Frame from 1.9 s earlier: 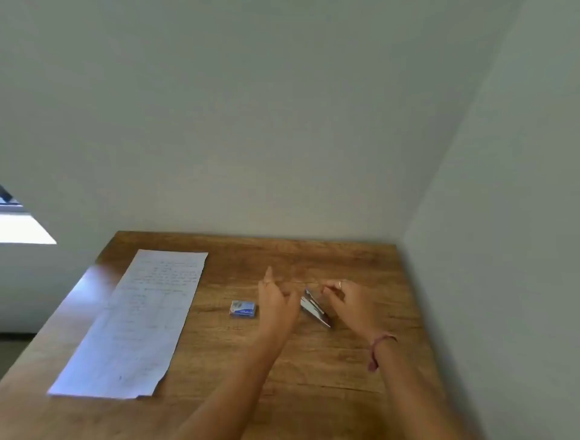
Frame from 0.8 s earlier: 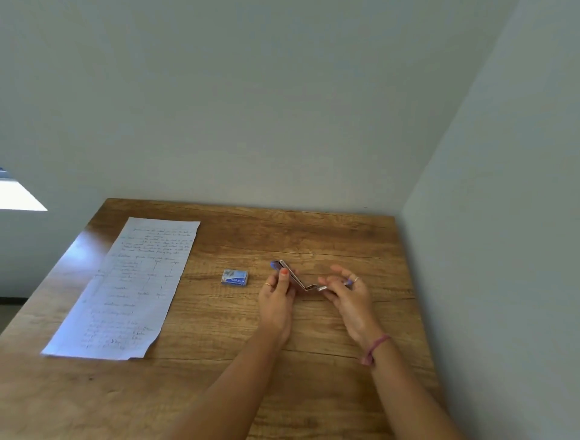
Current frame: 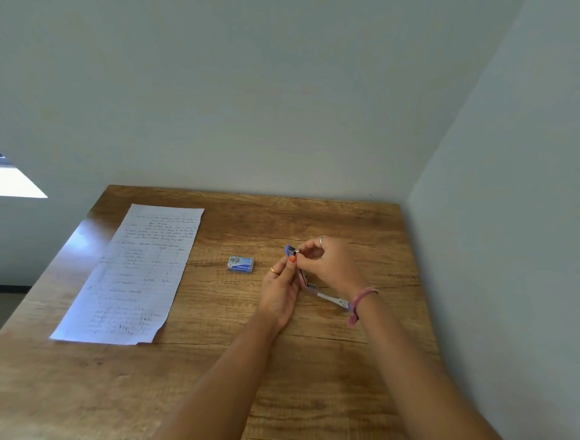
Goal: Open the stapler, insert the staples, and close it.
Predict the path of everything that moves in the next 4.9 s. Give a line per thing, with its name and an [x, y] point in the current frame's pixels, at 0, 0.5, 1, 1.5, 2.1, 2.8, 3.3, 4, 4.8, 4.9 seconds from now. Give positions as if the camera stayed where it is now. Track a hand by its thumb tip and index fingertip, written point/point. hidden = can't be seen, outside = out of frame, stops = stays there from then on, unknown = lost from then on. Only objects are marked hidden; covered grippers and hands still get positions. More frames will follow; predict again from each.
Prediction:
metal stapler with blue tips: [308, 287] [303, 280] [300, 281] [310, 293] [297, 288] [293, 289] stops
left hand: [295, 261]/[303, 254] [288, 258]/[293, 252] [286, 279]/[283, 270] [310, 323]/[317, 315] [290, 277]/[302, 284] [293, 278]/[301, 274] [292, 278]/[300, 275] [293, 281]/[301, 277] [290, 277]/[300, 274] [290, 277]/[300, 277]
right hand: [291, 257]/[295, 255] [297, 259]/[298, 255] [340, 279]/[345, 276] [311, 261]/[293, 273] [301, 248]/[284, 255] [297, 253]/[281, 256] [294, 260]/[279, 259] [296, 270]/[275, 265] [291, 269]/[280, 269] [291, 263]/[275, 268]

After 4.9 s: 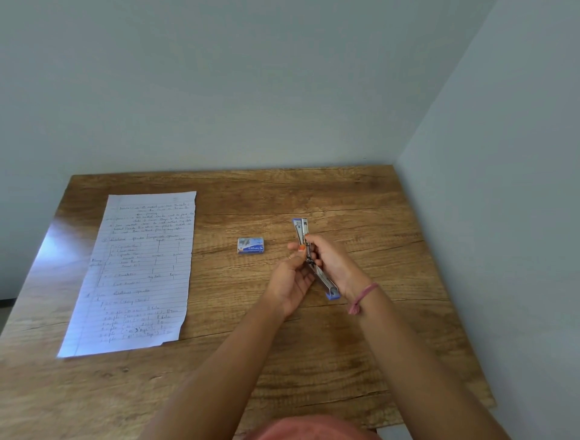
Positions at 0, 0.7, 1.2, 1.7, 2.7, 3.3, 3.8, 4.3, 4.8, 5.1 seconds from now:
right hand: [305, 237]/[289, 244] [308, 232]/[290, 238] [314, 245]/[294, 242] [309, 236]/[290, 245] [310, 243]/[293, 241] [311, 243]/[295, 239] [308, 245]/[293, 244] [310, 228]/[290, 240] [311, 234]/[292, 239] [316, 244]/[298, 238]

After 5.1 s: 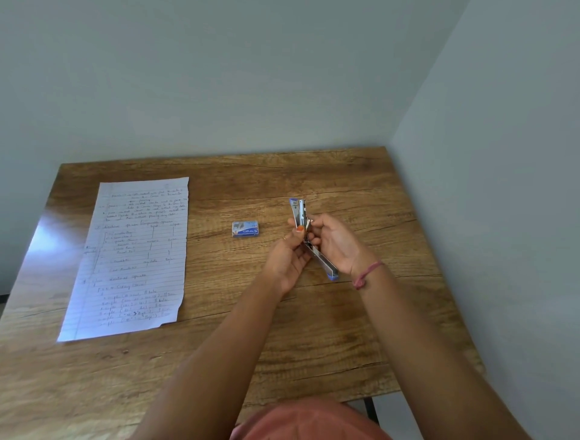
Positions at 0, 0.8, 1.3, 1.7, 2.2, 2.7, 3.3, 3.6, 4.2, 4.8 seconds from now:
metal stapler with blue tips: [306, 242] [301, 243] [296, 246] stops
left hand: [305, 231]/[313, 228] [297, 230]/[306, 229] [293, 233]/[304, 232] [294, 231]/[305, 229] [293, 230]/[306, 228] [292, 229]/[299, 224] [292, 229]/[298, 221] stops
right hand: [310, 225]/[292, 219] [320, 249]/[307, 239] [320, 223]/[310, 189] [325, 218]/[299, 186] [331, 215]/[300, 188] [337, 203]/[336, 158] [328, 219]/[299, 186] [331, 209]/[326, 164] [334, 204]/[329, 168] [324, 218]/[294, 197]

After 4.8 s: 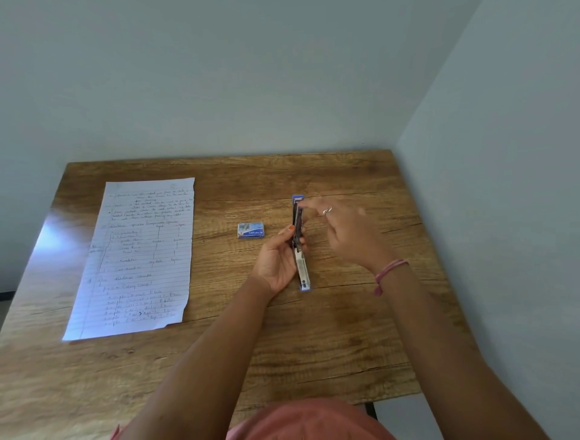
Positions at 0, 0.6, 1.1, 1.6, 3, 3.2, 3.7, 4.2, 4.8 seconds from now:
metal stapler with blue tips: [298, 245] [296, 244] [295, 245] [295, 245] [295, 242] [294, 242] [294, 241] [294, 225] [288, 227]
right hand: [330, 221]/[301, 199] [306, 202]/[306, 205] [301, 217]/[307, 205] [305, 198]/[305, 204] [330, 211]/[312, 183] [333, 211]/[313, 184] [322, 231]/[317, 212] [330, 237]/[325, 221] [338, 236]/[315, 207]

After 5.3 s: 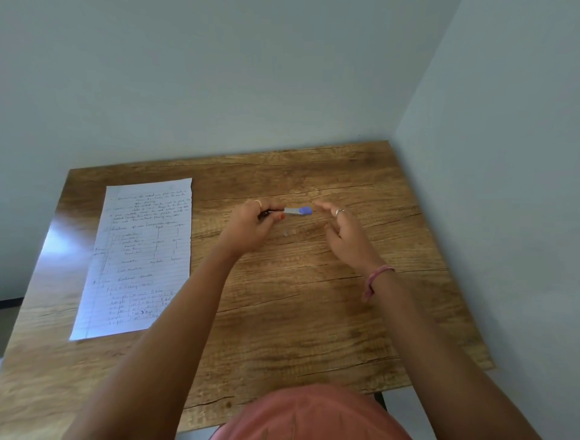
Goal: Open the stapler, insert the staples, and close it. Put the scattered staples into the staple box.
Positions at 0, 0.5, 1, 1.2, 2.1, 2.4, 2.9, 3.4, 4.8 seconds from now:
metal stapler with blue tips: [276, 211] [261, 209] [273, 230] [274, 229] [277, 232] [280, 233] [289, 203] [284, 198] [283, 197]
left hand: [280, 213]/[283, 204] [264, 197]/[272, 197] [278, 210]/[290, 206] [278, 210]/[290, 208] [282, 214]/[294, 211] [284, 216]/[297, 216] [277, 217]/[275, 200] [262, 199]/[260, 176] [249, 242]/[239, 219]
right hand: [328, 225]/[313, 202] [311, 193]/[301, 175] [296, 187]/[298, 175] [295, 182]/[298, 172] [285, 201]/[297, 179] [295, 201]/[296, 182] [321, 188]/[326, 181] [313, 209]/[316, 198] [284, 236]/[285, 224]

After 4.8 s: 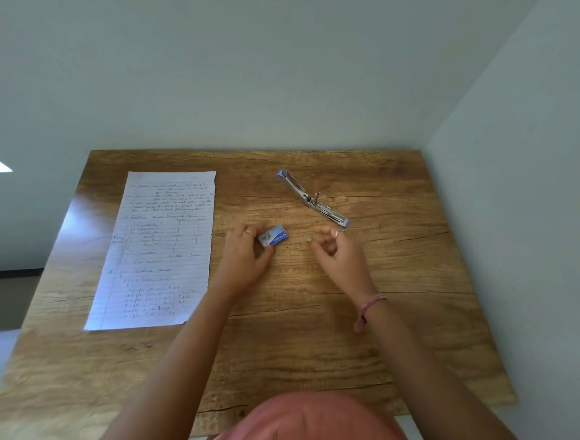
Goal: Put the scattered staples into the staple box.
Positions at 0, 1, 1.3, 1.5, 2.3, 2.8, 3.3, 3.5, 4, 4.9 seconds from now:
small blue staple box: [273, 237] [277, 272] [279, 274] [272, 276] [263, 282] [276, 272] [277, 273] [277, 273] [269, 277] [275, 274]
longer strip of staples: hidden [266, 276] [266, 279] [262, 281] [275, 254] [281, 239] stops
left hand: [272, 245]/[263, 220] [264, 286]/[258, 250] [261, 291]/[254, 252] [262, 292]/[253, 251] [262, 291]/[250, 249] [263, 292]/[251, 247] [259, 292]/[252, 249] [259, 291]/[252, 250] [258, 292]/[251, 251] [253, 286]/[244, 246]
right hand: [310, 243]/[312, 231] [278, 265]/[282, 268] [282, 264]/[294, 261] [268, 275]/[270, 272] [255, 267]/[255, 272] [282, 232]/[284, 234] [307, 243]/[310, 234] [306, 240]/[309, 238] [260, 275]/[264, 269] [285, 282]/[280, 258]

